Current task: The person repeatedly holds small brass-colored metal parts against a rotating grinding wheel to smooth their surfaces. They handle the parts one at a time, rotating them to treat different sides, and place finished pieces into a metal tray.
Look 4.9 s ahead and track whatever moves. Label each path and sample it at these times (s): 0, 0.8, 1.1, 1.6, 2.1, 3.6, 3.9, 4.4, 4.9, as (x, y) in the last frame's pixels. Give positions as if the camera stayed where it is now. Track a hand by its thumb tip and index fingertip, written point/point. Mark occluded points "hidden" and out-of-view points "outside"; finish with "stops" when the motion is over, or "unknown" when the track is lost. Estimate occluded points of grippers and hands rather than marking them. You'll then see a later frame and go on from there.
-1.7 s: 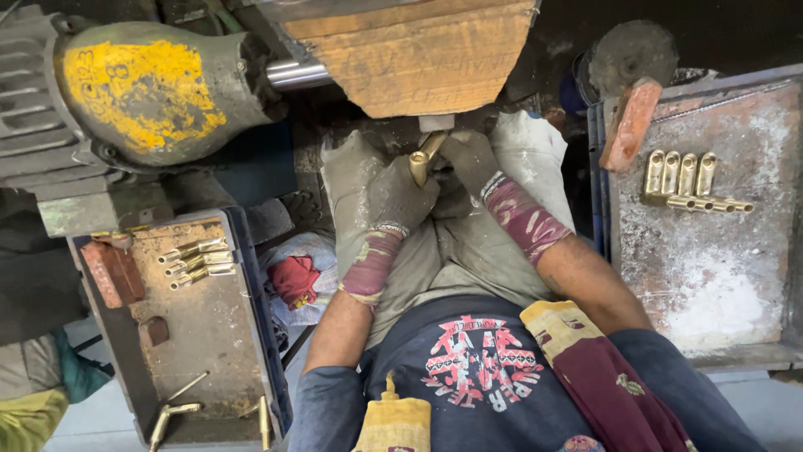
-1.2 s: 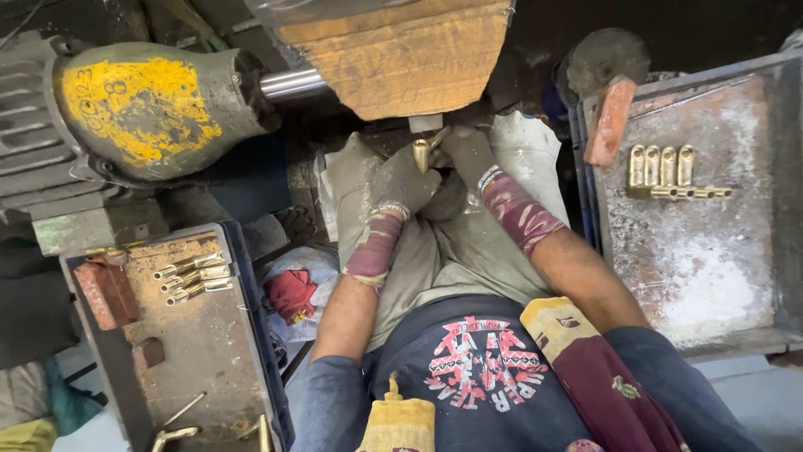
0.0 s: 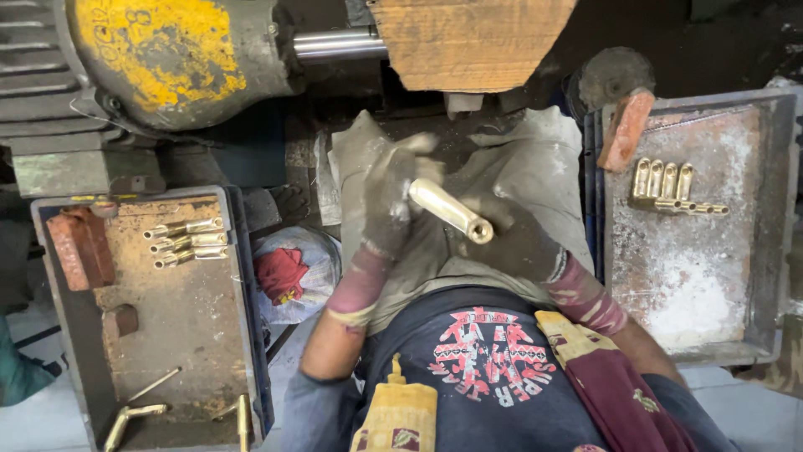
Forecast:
L-shaped brass handle: (449, 210) (459, 127) (451, 126) (447, 127) (446, 129) (442, 128) (443, 132) (450, 124) (449, 127)
left hand: (406, 161)/(423, 150) (446, 135)/(434, 105) (443, 132)/(429, 113) (446, 136)/(422, 128) (442, 141)/(420, 124) (439, 135)/(426, 133) (441, 137)/(427, 136) (443, 137)/(426, 109) (444, 133)/(427, 102)
right hand: (460, 240)/(454, 208) (447, 157)/(439, 142) (441, 148)/(440, 145) (436, 151)/(439, 143) (442, 147)/(445, 140) (440, 148)/(446, 139) (443, 149)/(448, 135) (437, 142)/(440, 137) (437, 140)/(438, 137)

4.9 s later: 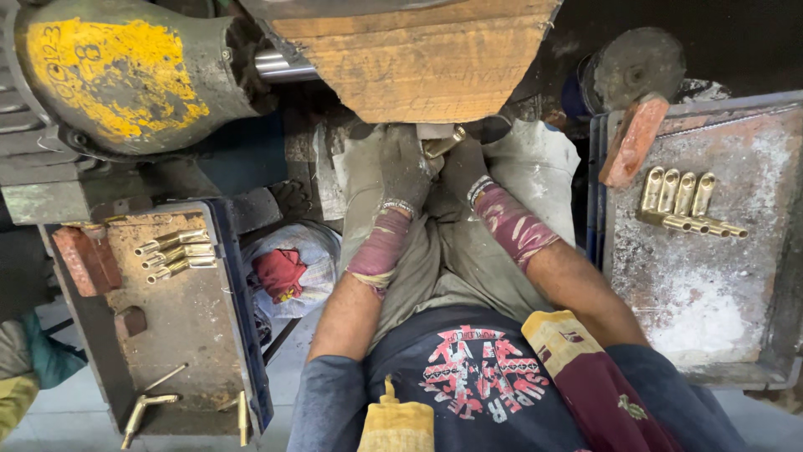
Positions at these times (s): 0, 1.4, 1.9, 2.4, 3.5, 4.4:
L-shaped brass handle: (444, 144) (457, 157) (463, 157) (468, 154) (478, 159) (444, 261)
left hand: (437, 156)/(415, 126) (415, 116)/(455, 122) (416, 115)/(459, 113) (419, 116)/(460, 115) (432, 118)/(477, 124) (424, 214)/(449, 187)
right hand: (434, 153)/(436, 150) (441, 189)/(449, 173) (451, 185)/(454, 176) (454, 171)/(467, 164) (464, 171)/(472, 169) (436, 297)/(431, 277)

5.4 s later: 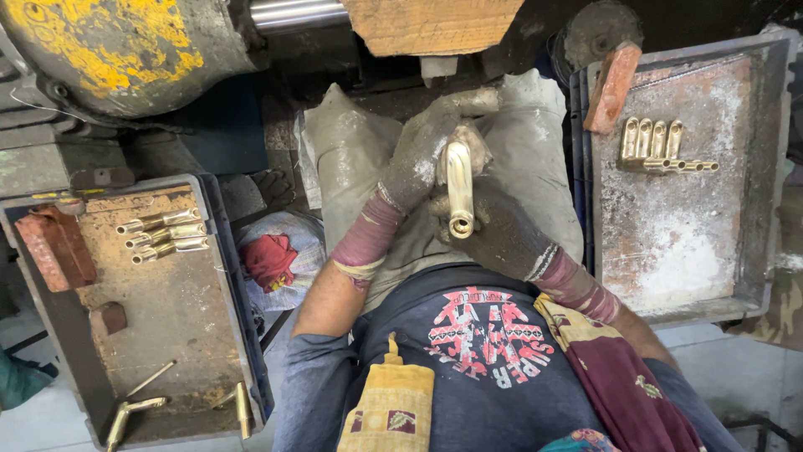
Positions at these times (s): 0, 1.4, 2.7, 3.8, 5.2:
L-shaped brass handle: (459, 186) (450, 92) (458, 146) (438, 97) (454, 122)
left hand: (451, 104)/(489, 101) (428, 92)/(415, 70) (434, 130)/(420, 125) (418, 107)/(397, 77) (419, 111)/(402, 80)
right hand: (441, 233)/(436, 208) (444, 105)/(450, 101) (459, 145)/(458, 110) (435, 118)/(439, 115) (451, 160)/(452, 149)

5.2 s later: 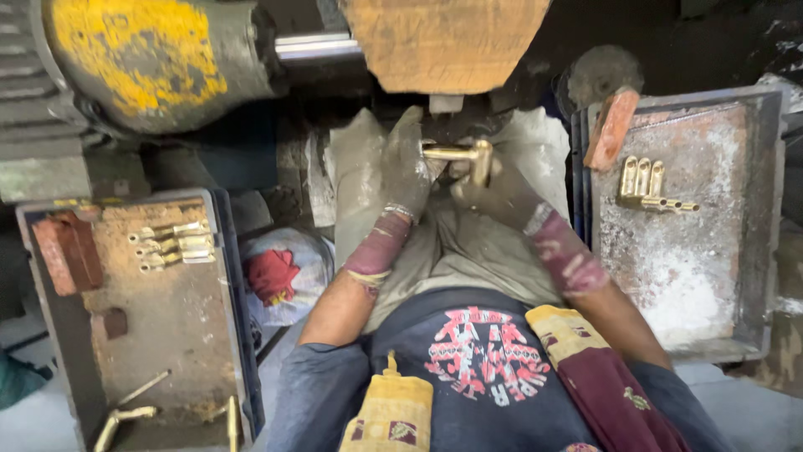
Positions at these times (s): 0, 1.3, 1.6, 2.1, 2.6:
L-shaped brass handle: (462, 154) (467, 210) (489, 213) (600, 266) (705, 202)
left hand: (429, 143)/(415, 115) (468, 137)/(499, 136) (498, 147)/(519, 137) (493, 185)/(505, 188) (418, 194)/(424, 182)
right hand: (458, 189)/(459, 178) (448, 244)/(451, 222) (469, 242)/(475, 218) (611, 296)/(611, 279) (723, 217)/(722, 208)

